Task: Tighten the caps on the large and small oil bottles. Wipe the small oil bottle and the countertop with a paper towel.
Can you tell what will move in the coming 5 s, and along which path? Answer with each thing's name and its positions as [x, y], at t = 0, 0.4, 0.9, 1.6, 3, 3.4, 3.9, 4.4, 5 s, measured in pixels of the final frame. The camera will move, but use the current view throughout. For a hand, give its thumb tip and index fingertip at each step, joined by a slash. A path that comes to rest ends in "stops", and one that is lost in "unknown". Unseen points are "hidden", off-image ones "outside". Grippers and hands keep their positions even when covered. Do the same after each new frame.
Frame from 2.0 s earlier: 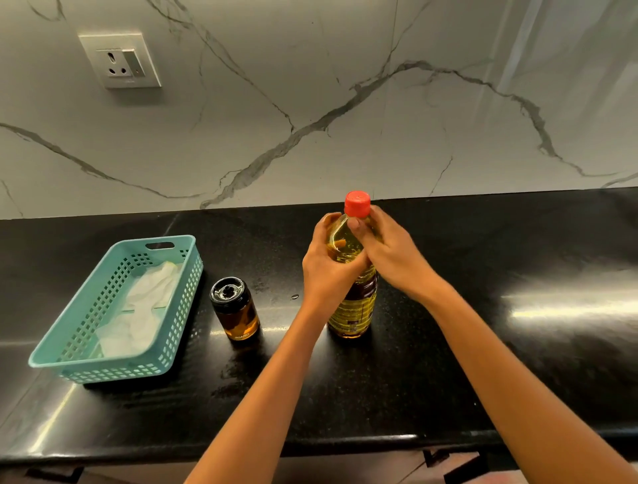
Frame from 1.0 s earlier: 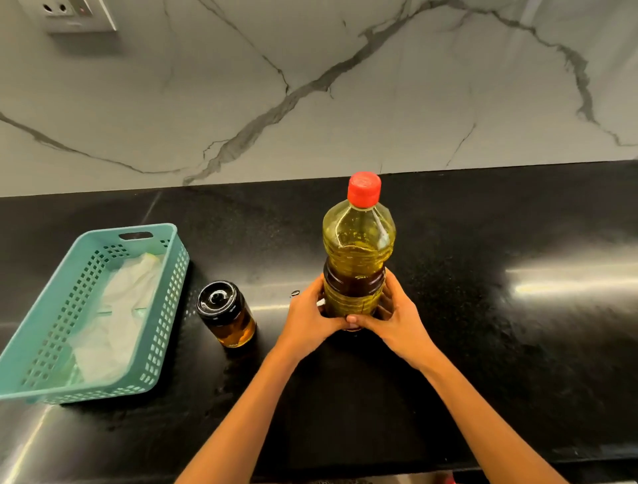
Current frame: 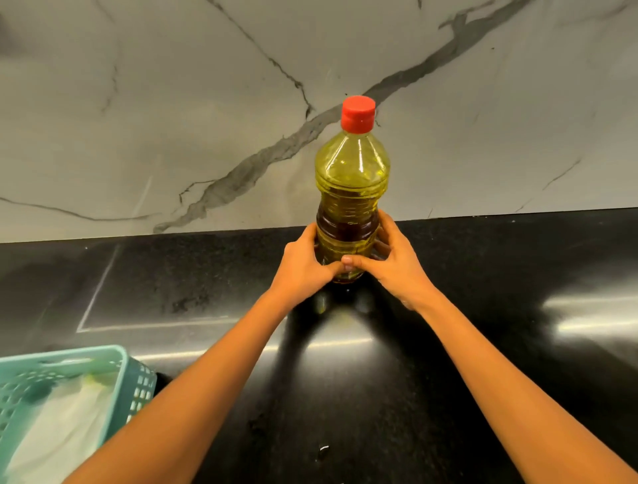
left hand: [353, 262]/[333, 229] [348, 269]/[323, 221] outside/[251, 422] outside outside outside outside outside/[203, 473] outside/[204, 483]
right hand: [343, 260]/[361, 212] [342, 263]/[387, 206] [367, 446]/[381, 381] outside outside outside outside outside outside

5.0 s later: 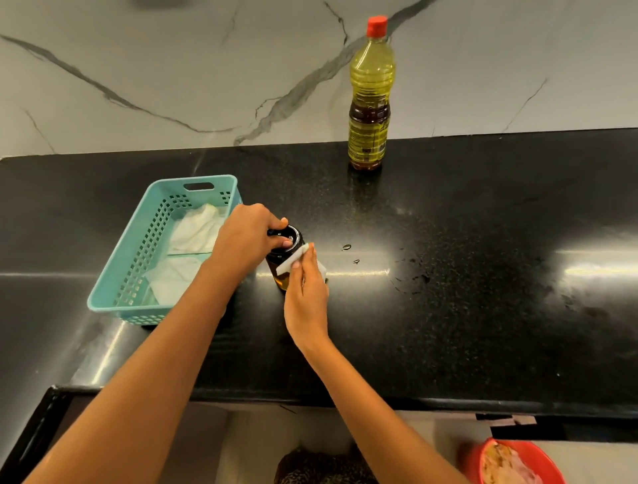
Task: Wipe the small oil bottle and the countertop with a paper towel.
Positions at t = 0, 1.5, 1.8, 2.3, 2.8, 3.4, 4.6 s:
small oil bottle with black cap: [286, 259] [285, 258] [285, 259] [287, 254] [298, 261] [302, 263] [303, 256]
white paper towel: [299, 260] [299, 280] [294, 268] [276, 269] [316, 282] [305, 294] [297, 268]
left hand: [290, 233]/[286, 214] [290, 234]/[285, 213] [291, 235]/[285, 214] [294, 235]/[286, 213] [307, 236]/[268, 246] [309, 236]/[275, 237] [312, 238]/[282, 239]
right hand: [296, 261]/[309, 242] [302, 277]/[305, 267] [296, 270]/[296, 262] [284, 276]/[285, 270] [317, 283]/[317, 277] [310, 301]/[310, 291] [292, 298]/[286, 290]

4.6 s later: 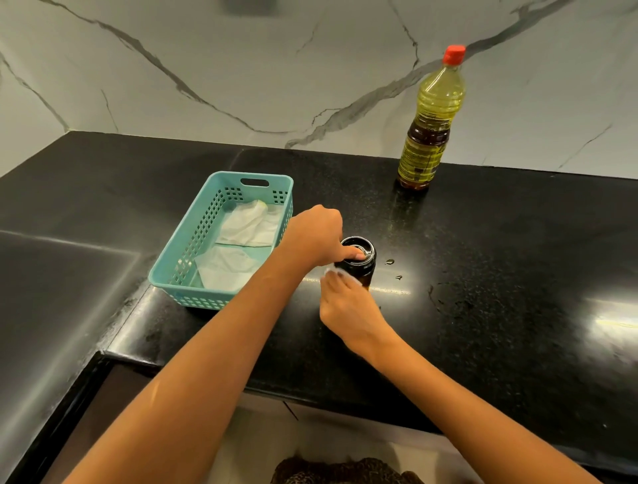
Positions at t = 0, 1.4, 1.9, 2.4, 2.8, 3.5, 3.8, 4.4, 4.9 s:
small oil bottle with black cap: [357, 263] [358, 269] [364, 258] [367, 251] [365, 248] [368, 251] [369, 251] [362, 253] [357, 266]
white paper towel: [344, 274] [376, 258] [372, 248] [364, 251] [353, 250] [344, 248] [346, 245] [375, 273] [362, 280]
left hand: [368, 248]/[335, 243] [362, 250]/[355, 233] [359, 250]/[360, 242] [358, 247]/[361, 244] [358, 246]/[361, 244] [360, 244]/[364, 248] [360, 247]/[366, 250] [355, 249]/[360, 245] [357, 251]/[362, 244]
right hand: [335, 303]/[330, 294] [381, 258]/[373, 240] [373, 256]/[364, 239] [361, 247]/[355, 251] [358, 250]/[344, 256] [344, 240]/[333, 256] [343, 239]/[330, 254] [373, 264]/[362, 253] [363, 286]/[361, 274]

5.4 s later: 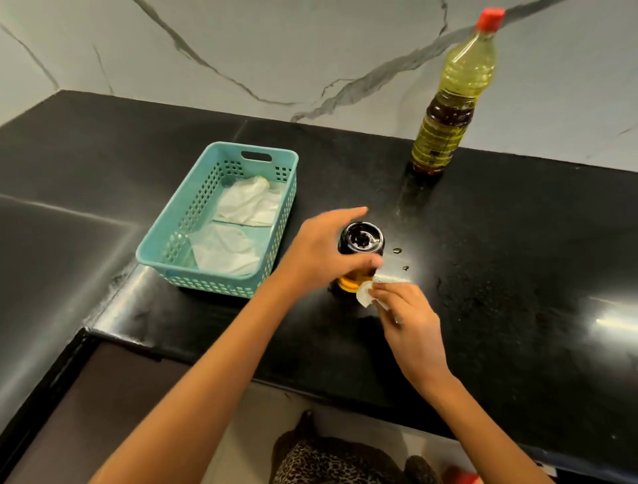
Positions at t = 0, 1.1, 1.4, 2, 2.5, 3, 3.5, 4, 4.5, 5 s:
small oil bottle with black cap: [359, 256] outside outside hidden hidden hidden hidden outside outside [434, 108]
white paper towel: [370, 293] [516, 108] outside outside outside outside hidden outside outside [511, 158]
left hand: [381, 263]/[366, 211] outside unknown
right hand: [377, 306]/[373, 289] [556, 83]/[558, 47] outside outside outside unknown

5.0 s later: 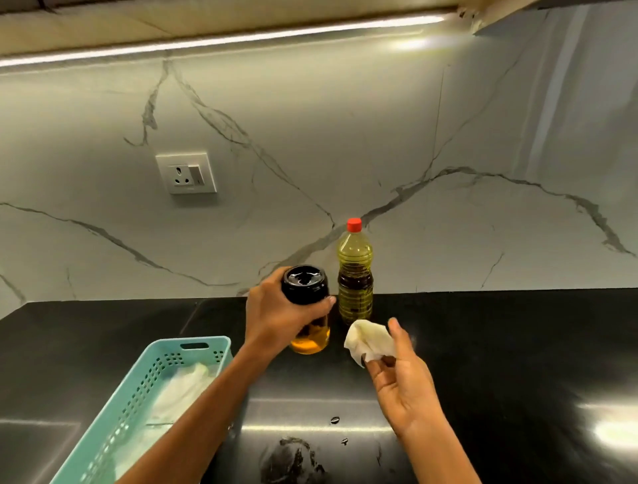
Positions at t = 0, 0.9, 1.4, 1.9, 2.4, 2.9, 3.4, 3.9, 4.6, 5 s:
white paper towel: [368, 341] [372, 357] [371, 362] [374, 425] outside outside outside outside [408, 437] [456, 442]
left hand: [337, 300]/[308, 270] [321, 303]/[301, 291] [327, 309]/[294, 290] [281, 476]/[271, 437] outside outside outside outside/[250, 483] outside/[253, 482] outside/[253, 481]
right hand: [384, 322]/[376, 328] [371, 344]/[374, 336] [373, 350]/[376, 346] [371, 412]/[370, 406] outside outside outside outside/[448, 473] [370, 483]/[397, 428] [423, 480]/[442, 430]

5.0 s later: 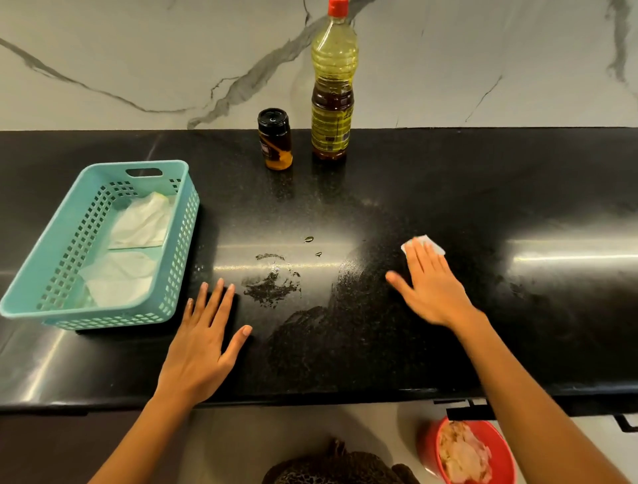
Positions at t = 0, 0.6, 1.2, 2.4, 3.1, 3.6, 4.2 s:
white paper towel: [423, 245] [420, 226] [396, 219] [287, 268] [289, 262] [300, 295] [267, 319]
left hand: [249, 327]/[231, 284] [249, 323]/[231, 284] [249, 322]/[228, 281] [249, 321]/[225, 279] [249, 320]/[227, 280] [249, 321]/[230, 281] [210, 369]/[198, 329]
right hand: [390, 273]/[408, 241] [386, 250]/[407, 222] [366, 246]/[383, 217] [290, 297]/[288, 264] [309, 284]/[297, 253] [296, 345]/[287, 302] [256, 367]/[258, 322]

